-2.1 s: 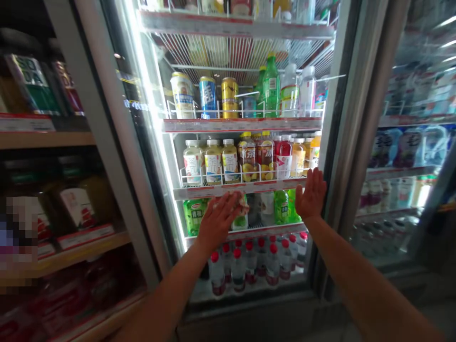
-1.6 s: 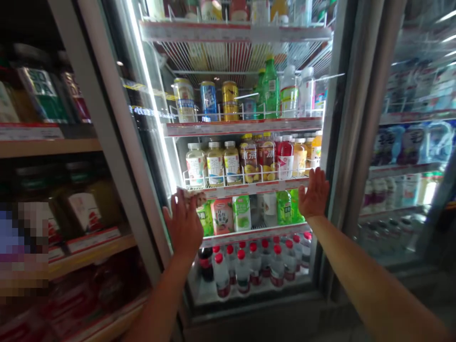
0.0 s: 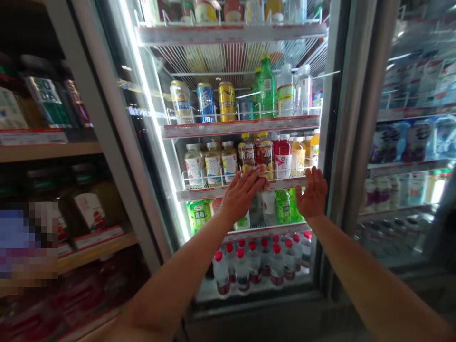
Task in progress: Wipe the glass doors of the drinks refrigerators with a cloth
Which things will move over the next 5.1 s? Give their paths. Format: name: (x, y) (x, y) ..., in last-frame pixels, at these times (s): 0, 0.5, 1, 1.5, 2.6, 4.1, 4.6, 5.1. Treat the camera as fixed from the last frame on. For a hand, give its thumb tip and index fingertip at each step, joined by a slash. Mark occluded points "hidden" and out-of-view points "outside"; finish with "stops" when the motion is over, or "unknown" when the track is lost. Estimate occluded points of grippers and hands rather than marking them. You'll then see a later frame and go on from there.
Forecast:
small pale wiping cloth: (261, 179) (276, 190) (250, 194) (250, 169) (228, 209) (282, 174) (288, 190) (316, 186)
left hand: (251, 193)/(265, 181) (259, 199)/(263, 184) (204, 191)/(205, 175) stops
right hand: (296, 186)/(308, 169) (259, 213)/(258, 191) (255, 198)/(244, 189) (241, 182)/(232, 174) (237, 209)/(222, 205) (282, 188)/(275, 173) (291, 196)/(287, 181) (308, 190)/(303, 178)

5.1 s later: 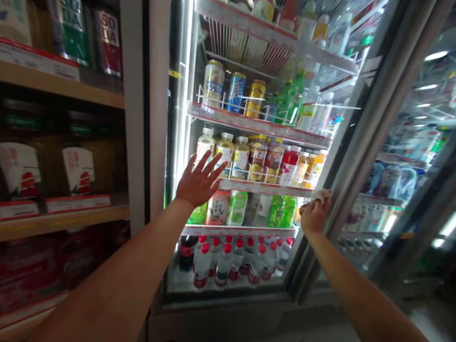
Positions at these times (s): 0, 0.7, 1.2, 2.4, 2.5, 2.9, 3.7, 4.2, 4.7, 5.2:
small pale wiping cloth: (319, 198) (283, 172) (262, 174) (251, 165) (267, 141) (252, 140) (279, 156) (310, 172) (301, 182) (293, 190)
right hand: (312, 199)/(308, 188) (282, 191)/(278, 176) (263, 188)/(257, 174) (252, 181)/(246, 164) (261, 164)/(260, 143) (251, 164)/(241, 146) (278, 173)/(275, 157) (304, 181)/(312, 165) unknown

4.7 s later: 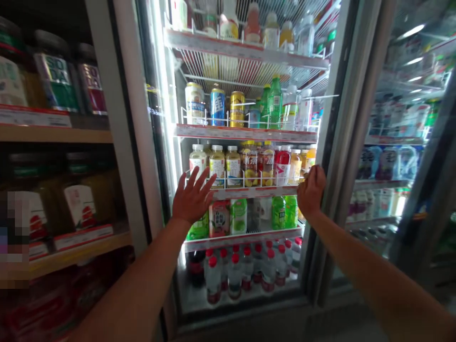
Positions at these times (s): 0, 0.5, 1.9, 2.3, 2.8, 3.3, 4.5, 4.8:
small pale wiping cloth: (293, 181) (288, 191) (239, 182) (228, 183) (231, 171) (230, 180) (266, 208) (277, 216)

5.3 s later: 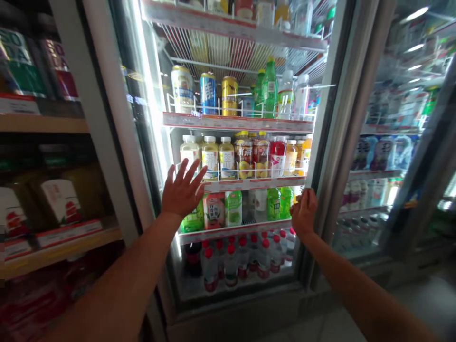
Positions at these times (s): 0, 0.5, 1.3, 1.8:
small pale wiping cloth: (299, 200) (289, 183) (217, 208) hidden
right hand: (298, 202)/(306, 187) (282, 194)/(286, 178) (226, 215)/(211, 207) (205, 188)/(199, 168)

